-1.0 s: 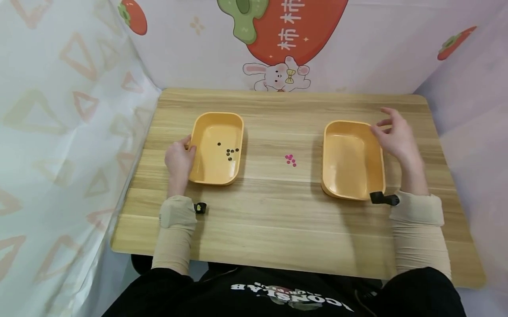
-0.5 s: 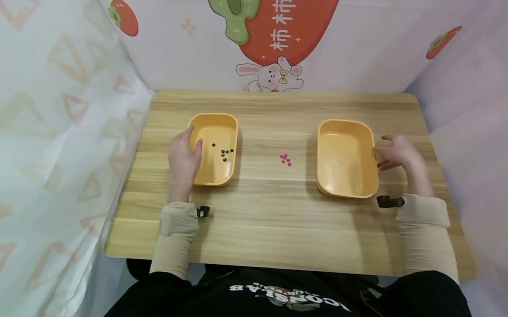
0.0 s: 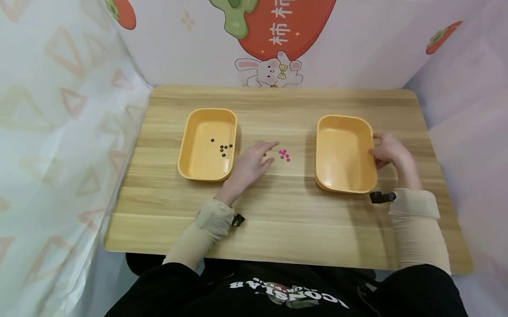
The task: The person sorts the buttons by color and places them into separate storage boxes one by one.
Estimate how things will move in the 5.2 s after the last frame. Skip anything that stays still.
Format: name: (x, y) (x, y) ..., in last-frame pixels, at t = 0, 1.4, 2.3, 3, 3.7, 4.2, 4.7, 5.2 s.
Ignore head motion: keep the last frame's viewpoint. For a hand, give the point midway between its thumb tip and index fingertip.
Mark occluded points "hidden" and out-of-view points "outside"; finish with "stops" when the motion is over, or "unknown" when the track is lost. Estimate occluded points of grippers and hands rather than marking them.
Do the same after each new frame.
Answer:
pink button: (280, 152) (277, 152) (285, 154) (320, 151) (328, 166) stops
left hand: (274, 149) (278, 150) (284, 155) (320, 151) (340, 152) (303, 148) (286, 153) (286, 156)

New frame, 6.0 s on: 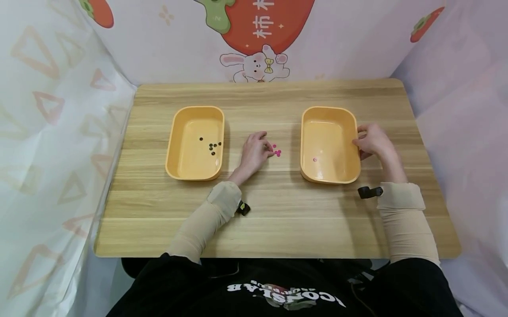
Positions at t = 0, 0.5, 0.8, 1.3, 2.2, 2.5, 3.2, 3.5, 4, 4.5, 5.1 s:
pink button: (271, 151) (267, 153) (267, 154) (263, 148) (261, 138) (264, 134) (310, 138) (319, 140) (318, 153) stops
left hand: (273, 152) (269, 155) (269, 153) (263, 144) (263, 138) (266, 135) (313, 140) (322, 139) (327, 141) (285, 136) (277, 145)

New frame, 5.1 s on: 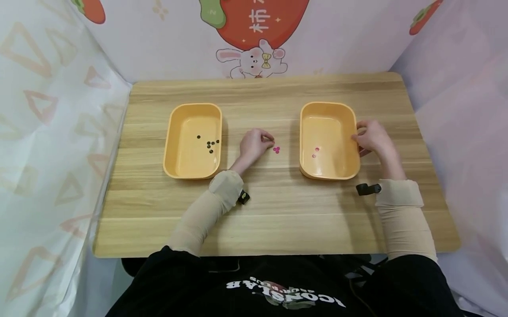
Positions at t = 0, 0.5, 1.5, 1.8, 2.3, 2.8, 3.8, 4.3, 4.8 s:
pink button: (273, 143) (273, 143) (275, 133) (274, 131) (278, 130) (297, 131) (302, 155) stops
left hand: (275, 141) (274, 143) (275, 133) (273, 130) (279, 129) (297, 131) (312, 137) (275, 142) (276, 149)

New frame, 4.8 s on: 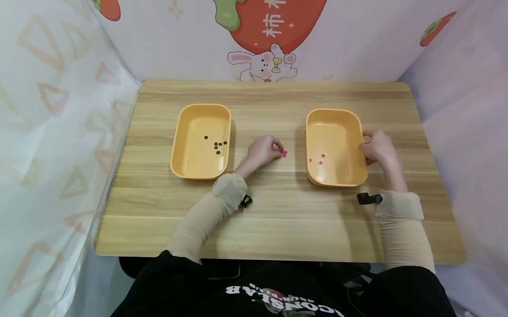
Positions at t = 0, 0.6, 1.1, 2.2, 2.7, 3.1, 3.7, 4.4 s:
pink button: (282, 153) (281, 153) (282, 155) (277, 151) (285, 153) (301, 147) (324, 149) (318, 165)
left hand: (284, 153) (283, 152) (286, 155) (278, 152) (287, 154) (302, 147) (326, 150) (338, 146)

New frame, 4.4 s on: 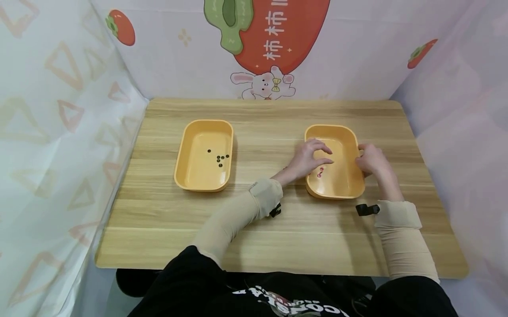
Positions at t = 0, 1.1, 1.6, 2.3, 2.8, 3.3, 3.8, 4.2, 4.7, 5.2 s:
pink button: hidden (285, 166) (285, 167) (286, 164) (286, 159) (287, 152) (305, 154) (317, 157) (323, 160) (311, 175)
left hand: (334, 158) (286, 168) (286, 169) (287, 164) (288, 160) (287, 152) (307, 155) (319, 157) (325, 161) (321, 165)

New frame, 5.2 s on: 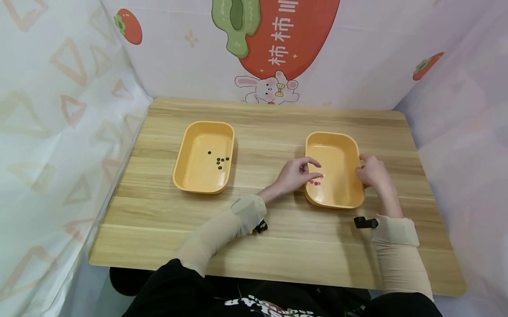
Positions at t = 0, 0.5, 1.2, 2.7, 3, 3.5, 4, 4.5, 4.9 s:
left hand: (322, 172) (298, 168) (288, 172) (283, 175) (282, 174) (281, 173) (281, 172) (284, 163) (291, 164)

